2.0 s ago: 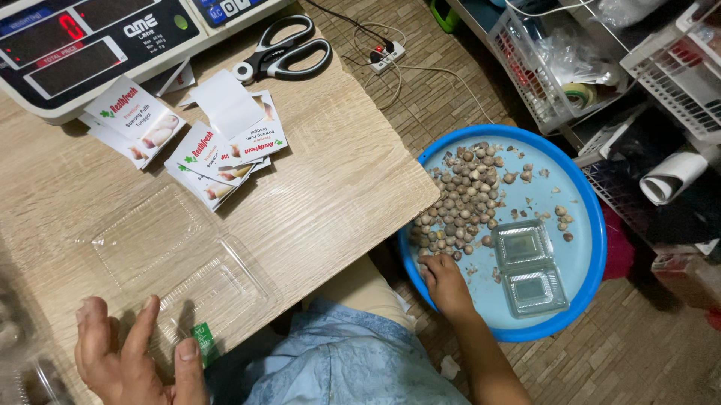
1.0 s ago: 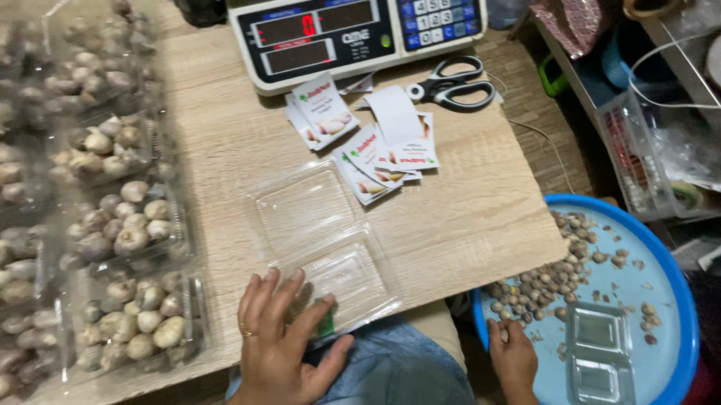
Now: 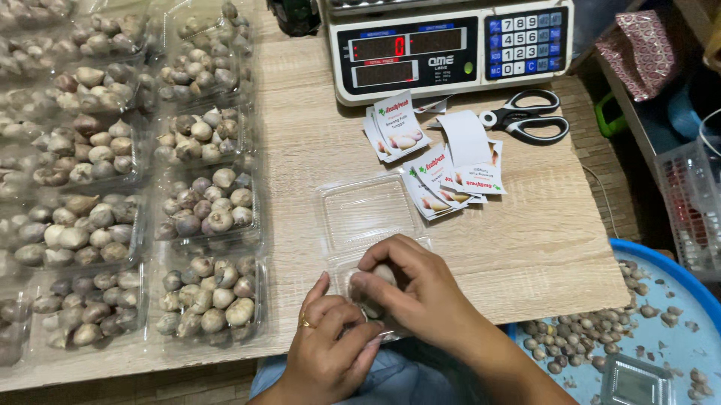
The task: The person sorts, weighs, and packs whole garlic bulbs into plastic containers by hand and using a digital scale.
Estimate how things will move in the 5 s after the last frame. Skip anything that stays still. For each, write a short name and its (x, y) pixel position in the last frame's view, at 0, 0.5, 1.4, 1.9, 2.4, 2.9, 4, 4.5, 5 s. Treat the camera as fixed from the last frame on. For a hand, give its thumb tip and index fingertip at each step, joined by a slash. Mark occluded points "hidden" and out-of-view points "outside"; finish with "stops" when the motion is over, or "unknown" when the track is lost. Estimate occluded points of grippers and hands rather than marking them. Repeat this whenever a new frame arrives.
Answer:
empty clear plastic clamshell container: (636, 385) (636, 385) (636, 385) (636, 385) hidden hidden outside (678, 393) (678, 393)
handful of garlic bulbs: (375, 287) (360, 279) (360, 279) (360, 279) (360, 279) (360, 279) hidden hidden hidden
handful of garlic bulbs: hidden hidden hidden (548, 335) (569, 312) (354, 280) hidden hidden hidden
left hand: (378, 333)/(379, 328) (371, 322)/(373, 315) (384, 327)/(376, 312) (347, 341)/(339, 339) (344, 346)/(346, 341) (340, 343)/(345, 337) (342, 319)/(335, 307) (331, 318)/(320, 304) (335, 315)/(328, 304)
right hand: (358, 277)/(364, 271) (665, 306)/(659, 306) (516, 337)/(515, 309) (533, 330)/(538, 325) (553, 324)/(552, 291) (340, 288)/(344, 262) outside (595, 355)/(596, 346) (579, 359)/(586, 358)

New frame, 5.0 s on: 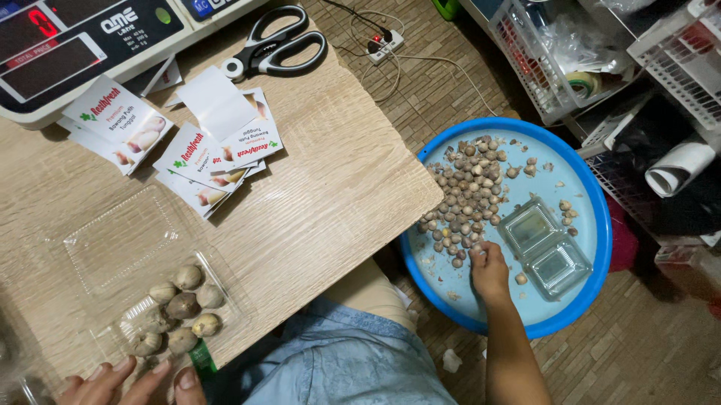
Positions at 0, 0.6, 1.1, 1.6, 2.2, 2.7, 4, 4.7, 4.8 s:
handful of garlic bulbs: (479, 254) (470, 265) (463, 236) (486, 242) (150, 294) hidden hidden hidden hidden
single garlic bulb: hidden hidden hidden hidden (191, 192) (278, 105) hidden hidden hidden
left hand: (182, 368)/(163, 363) (185, 363)/(165, 361) (184, 360)/(166, 362) (192, 367)/(174, 369) (206, 358)/(96, 331) (198, 361)/(100, 332) (192, 352)/(46, 348) (202, 348)/(58, 345) (196, 347)/(58, 347)
right hand: (476, 250)/(482, 245) (467, 260)/(465, 267) (455, 238)/(465, 235) (504, 227)/(490, 228) (137, 248)/(156, 266) (261, 113)/(272, 90) (235, 327)/(247, 316) (416, 220)/(416, 207) (419, 222)/(415, 211)

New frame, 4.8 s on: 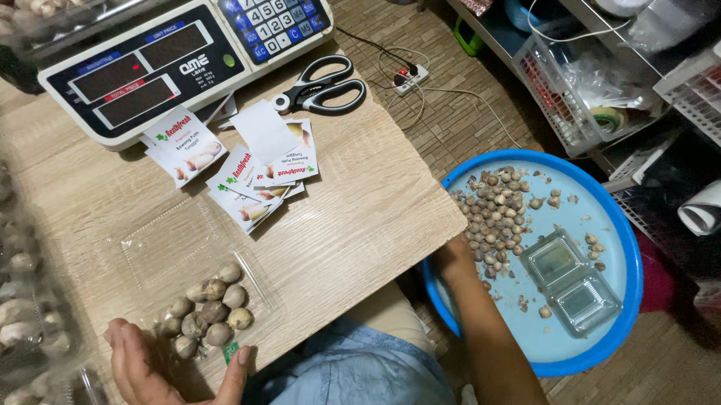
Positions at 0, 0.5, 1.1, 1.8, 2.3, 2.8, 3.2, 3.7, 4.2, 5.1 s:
left hand: (236, 345)/(126, 333) (243, 347)/(124, 330) (240, 360)/(128, 335) (227, 367)/(128, 338) (237, 367)/(147, 327) (199, 336)/(195, 308) (182, 351)/(194, 318) (199, 340)/(204, 314) (265, 384)/(258, 348) (210, 362)/(175, 332)
right hand: (440, 245)/(436, 234) (461, 248)/(467, 237) (288, 287)/(292, 270) (204, 306)/(186, 280) (240, 319)/(240, 314) (543, 216)/(544, 222) (492, 248)/(495, 250) (502, 246)/(503, 248) (303, 379)/(289, 355) (536, 315)/(543, 312)

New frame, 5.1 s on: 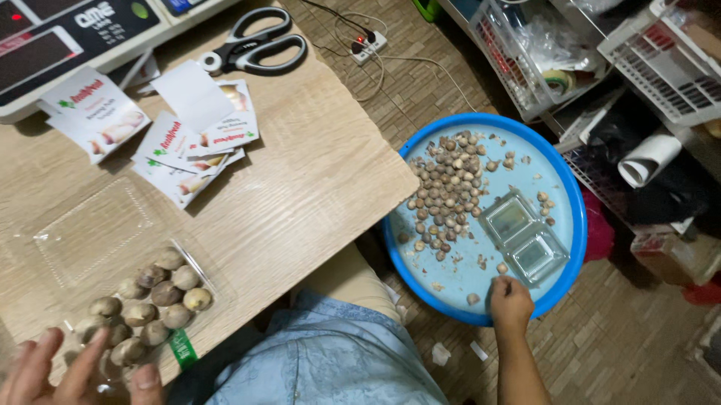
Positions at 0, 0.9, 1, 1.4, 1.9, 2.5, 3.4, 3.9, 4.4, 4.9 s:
handful of garlic bulbs: hidden hidden (447, 257) (447, 247) (460, 255) (462, 257) (464, 259) (455, 260) (446, 261) (438, 240)
left hand: (149, 360)/(103, 333) (137, 352)/(105, 325) (135, 352)/(104, 328) (133, 351)/(105, 327) (133, 352)/(105, 326) (134, 351)/(107, 326) stops
right hand: (494, 277)/(500, 274) (434, 255)/(443, 248) (438, 253)/(444, 247) (443, 249)/(445, 235) (465, 247)/(459, 243) (494, 254)/(503, 257) (470, 245)/(462, 249) (427, 254)/(429, 240) (447, 252)/(443, 249) (431, 234)/(434, 237)

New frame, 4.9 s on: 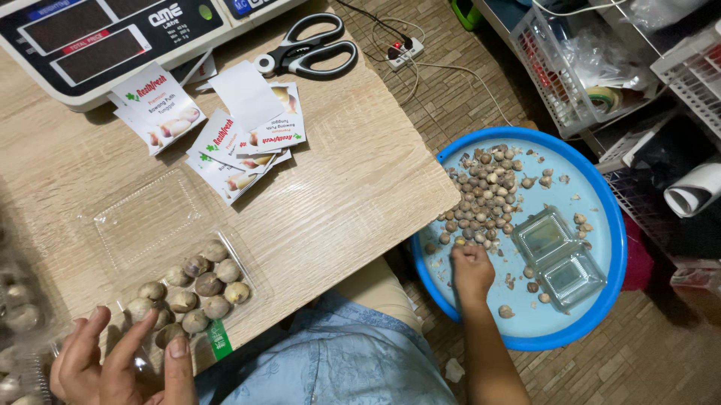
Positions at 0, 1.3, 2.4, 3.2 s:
clear plastic clamshell container with green tape: (171, 264) (171, 264) (193, 277) outside
handful of garlic bulbs: (465, 252) (156, 315) hidden hidden
left hand: (178, 334)/(148, 316) (122, 365)/(95, 327) (171, 374)/(122, 310) outside
right hand: (458, 245)/(461, 248) (165, 331)/(146, 302) (254, 249)/(247, 222) outside

